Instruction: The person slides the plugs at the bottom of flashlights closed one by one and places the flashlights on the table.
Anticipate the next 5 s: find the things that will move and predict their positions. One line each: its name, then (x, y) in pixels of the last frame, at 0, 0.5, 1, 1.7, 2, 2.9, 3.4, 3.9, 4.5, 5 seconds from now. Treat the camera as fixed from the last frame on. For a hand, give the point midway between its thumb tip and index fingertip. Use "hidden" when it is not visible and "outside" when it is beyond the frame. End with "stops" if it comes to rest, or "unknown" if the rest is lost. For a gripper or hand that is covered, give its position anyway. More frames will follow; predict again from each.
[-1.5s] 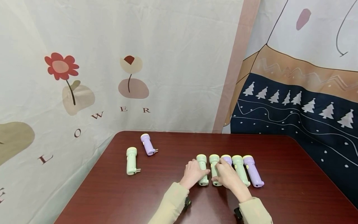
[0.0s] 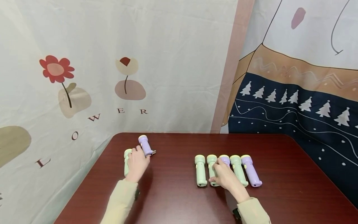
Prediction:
light green flashlight: (128, 162) (128, 162) (130, 163) (131, 163) (135, 163) (165, 160) (183, 161) (190, 161) (192, 161) (194, 161)
left hand: (139, 153) (126, 158) (125, 164) (126, 165) (132, 164) (162, 160) (179, 161) (186, 161) (189, 162) (190, 161)
right hand: (206, 176) (206, 176) (207, 176) (207, 176) (207, 174) (202, 171) (196, 171) (193, 172) (194, 175) (196, 175)

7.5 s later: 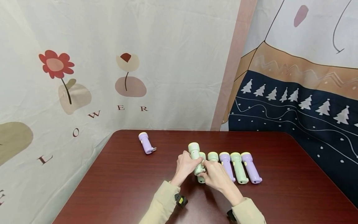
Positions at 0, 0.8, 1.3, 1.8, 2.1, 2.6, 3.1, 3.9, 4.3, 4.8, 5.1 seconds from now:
light green flashlight: (196, 159) (196, 159) (196, 159) (193, 159) (188, 161) (189, 166) stops
left hand: (192, 159) (192, 160) (192, 159) (189, 159) (185, 160) (185, 165) (185, 164) (146, 136) (140, 142) stops

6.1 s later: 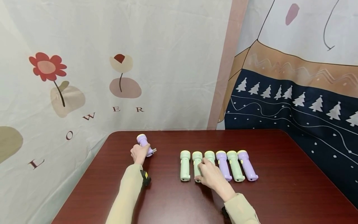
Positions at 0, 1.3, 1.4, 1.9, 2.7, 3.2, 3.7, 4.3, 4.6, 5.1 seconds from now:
purple flashlight: (145, 146) (163, 147) (165, 147) (175, 148) (188, 151) stops
left hand: (140, 147) (158, 148) (160, 148) (171, 150) (183, 153) stops
right hand: (192, 175) (193, 174) (193, 174) (193, 168) (190, 163) (191, 163) stops

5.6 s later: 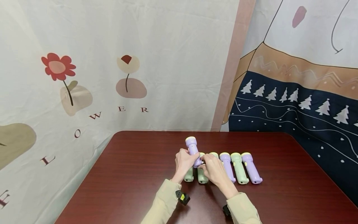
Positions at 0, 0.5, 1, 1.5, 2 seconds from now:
purple flashlight: (194, 152) (194, 152) (194, 152) (193, 152) (179, 156)
left hand: (189, 155) (189, 154) (189, 155) (188, 156) (176, 159)

